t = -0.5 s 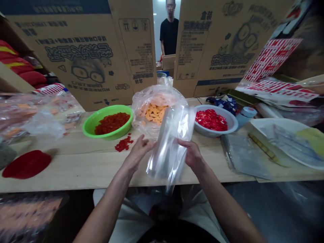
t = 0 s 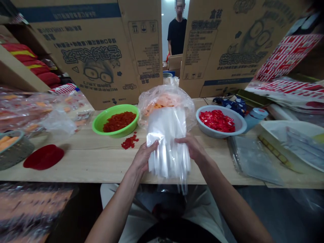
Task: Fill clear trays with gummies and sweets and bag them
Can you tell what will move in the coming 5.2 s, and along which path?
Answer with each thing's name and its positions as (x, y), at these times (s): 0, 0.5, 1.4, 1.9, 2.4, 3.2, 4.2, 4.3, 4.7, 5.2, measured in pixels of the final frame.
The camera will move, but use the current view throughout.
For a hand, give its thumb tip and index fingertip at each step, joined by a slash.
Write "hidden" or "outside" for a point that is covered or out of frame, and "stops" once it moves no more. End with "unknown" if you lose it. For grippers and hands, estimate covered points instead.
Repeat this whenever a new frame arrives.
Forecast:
stack of clear plastic bags: (168, 143) (168, 151) (169, 154) (167, 157) (167, 157) (165, 159) (163, 158) (164, 158) stops
thin bunch of clear plastic bags: hidden hidden hidden hidden hidden (179, 148) (187, 147) (188, 147) (189, 151) (193, 159)
left hand: (160, 143)/(160, 141) (152, 145)/(152, 143) (160, 143)/(163, 143) (165, 145)/(161, 141) (165, 145)/(163, 141) (163, 146)/(159, 141) (156, 144)/(152, 140) (155, 143)/(152, 139) (155, 145)/(151, 139) (151, 146)/(149, 137)
right hand: (175, 142)/(172, 134) (184, 135)/(184, 132) (175, 140)/(175, 138) (178, 140)/(173, 133) (173, 143)/(172, 141) (178, 134)/(180, 137) (198, 133)/(196, 131) (197, 135)/(196, 134) (198, 138)/(197, 139) (205, 138)/(201, 137)

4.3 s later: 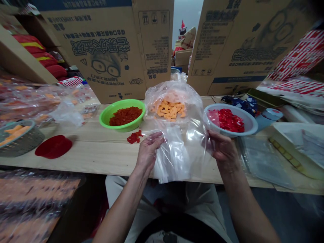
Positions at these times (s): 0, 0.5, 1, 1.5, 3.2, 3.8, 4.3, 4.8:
stack of clear plastic bags: (171, 154) (171, 154) (172, 155) (167, 148) (169, 145) (172, 150) (175, 151) (176, 152)
thin bunch of clear plastic bags: (196, 144) (199, 148) (204, 156) (177, 152) (224, 153) (217, 158) (212, 158) (220, 157)
left hand: (164, 138)/(161, 135) (164, 140)/(160, 134) (159, 141)/(156, 132) (185, 155)/(184, 149) (190, 151)/(184, 146) (162, 133)/(158, 134) (166, 141)/(164, 141) (166, 141)/(166, 142)
right hand: (207, 132)/(206, 131) (209, 135)/(207, 136) (218, 136)/(214, 134) (180, 144)/(178, 144) (225, 146)/(225, 143) (224, 152)/(224, 149) (214, 153)/(211, 149) (229, 152)/(229, 151)

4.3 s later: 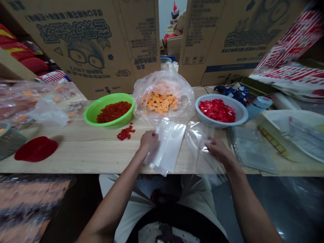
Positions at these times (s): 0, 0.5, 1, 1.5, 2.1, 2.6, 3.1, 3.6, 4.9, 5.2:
stack of clear plastic bags: (167, 145) (168, 146) (167, 144) (168, 129) (166, 138) (168, 144) (174, 149) (181, 154) stops
thin bunch of clear plastic bags: (202, 150) (210, 149) (205, 144) (193, 123) (206, 132) (210, 142) (242, 139) (212, 140) (215, 133) (206, 134)
left hand: (157, 136)/(155, 136) (156, 137)/(156, 137) (163, 140)/(162, 136) (182, 138)/(185, 120) (164, 130)/(163, 123) (163, 130)/(165, 116) unknown
right hand: (205, 146)/(202, 141) (218, 144)/(218, 143) (217, 140)/(217, 139) (189, 128)/(189, 128) (211, 121)/(210, 120) (220, 127)/(219, 121) (261, 137)/(259, 133) (227, 134)/(222, 130) (240, 126)/(236, 129) (230, 127)/(225, 129)

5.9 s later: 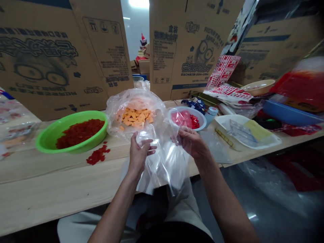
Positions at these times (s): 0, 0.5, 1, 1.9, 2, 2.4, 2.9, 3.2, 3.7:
thin bunch of clear plastic bags: (165, 148) (154, 146) (143, 142) (145, 142) (150, 141) (175, 111) (144, 135) (166, 138) (169, 141)
left hand: (153, 142)/(139, 133) (149, 146)/(132, 134) (142, 137)/(152, 143) (154, 138)/(152, 143) (153, 137)/(152, 142) (139, 137)/(143, 129) (147, 138)/(144, 129) (158, 134)/(156, 132) (160, 134)/(156, 134)
right hand: (180, 131)/(182, 137) (170, 130)/(170, 135) (158, 127)/(160, 132) (165, 132)/(169, 136) (166, 131)/(170, 135) (179, 127)/(172, 119) (164, 137)/(168, 125) (175, 132)/(174, 140) (175, 132)/(176, 137)

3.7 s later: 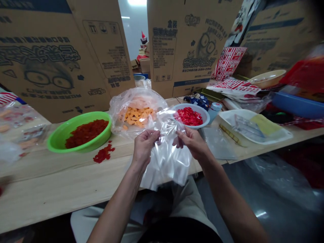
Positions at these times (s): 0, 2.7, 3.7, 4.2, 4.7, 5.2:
stack of clear plastic bags: (165, 165) (151, 160) (148, 154) (142, 151) (143, 149) (129, 156)
thin bunch of clear plastic bags: (167, 136) (56, 170) (49, 176) stops
left hand: (161, 130)/(157, 130) (50, 171)/(36, 177) (140, 157)/(140, 151) (134, 155)/(135, 150) (126, 153)/(128, 151) (118, 156)/(119, 154)
right hand: (176, 128)/(178, 133) (170, 157)/(171, 146) (158, 151)/(158, 146) (155, 144)/(154, 144) (164, 140)/(166, 138) (167, 140)/(170, 139)

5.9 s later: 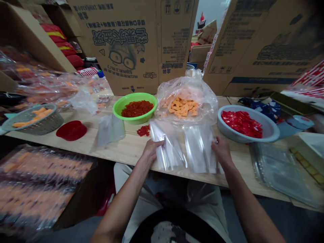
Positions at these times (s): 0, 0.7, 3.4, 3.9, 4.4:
stack of clear plastic bags: (168, 145) (160, 132) hidden hidden (169, 144)
smaller stack of clear plastic bags: (200, 148) (208, 148) hidden hidden hidden
left hand: (166, 143)/(162, 140) (157, 134)/(154, 132) unknown
right hand: (211, 142)/(211, 137) (181, 130)/(181, 138) unknown

